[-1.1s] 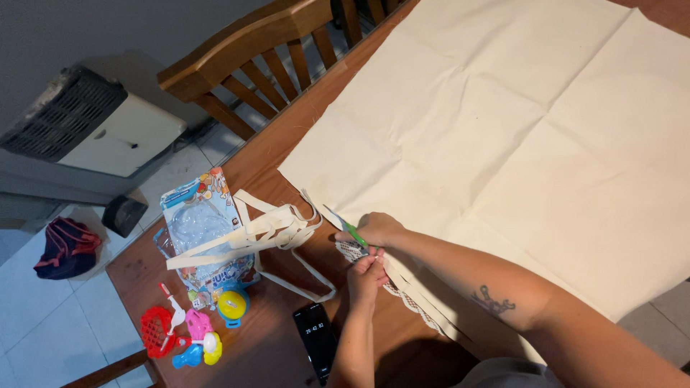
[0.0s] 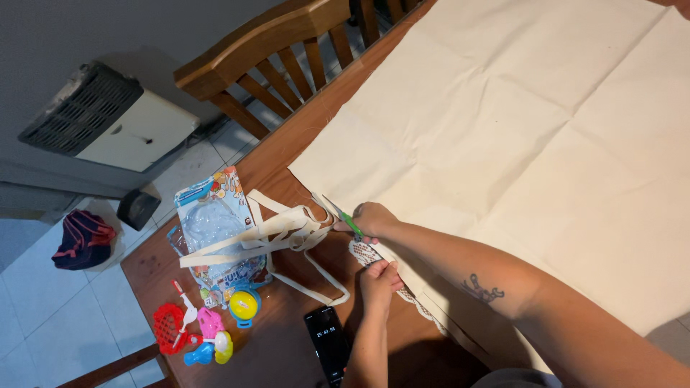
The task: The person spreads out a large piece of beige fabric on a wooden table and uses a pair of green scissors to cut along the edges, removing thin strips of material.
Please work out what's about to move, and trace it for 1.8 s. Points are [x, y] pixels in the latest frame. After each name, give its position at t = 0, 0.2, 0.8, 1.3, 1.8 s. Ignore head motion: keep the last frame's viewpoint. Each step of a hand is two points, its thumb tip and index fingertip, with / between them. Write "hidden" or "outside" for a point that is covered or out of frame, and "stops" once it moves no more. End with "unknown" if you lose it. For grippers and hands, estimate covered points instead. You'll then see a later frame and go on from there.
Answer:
green scissors: [347, 220] [339, 212] [333, 205] [324, 196] [317, 187]
right hand: [349, 226]/[352, 235] [326, 220]/[350, 232] [326, 214]/[343, 220] [309, 203]/[334, 209] [298, 194]/[328, 205]

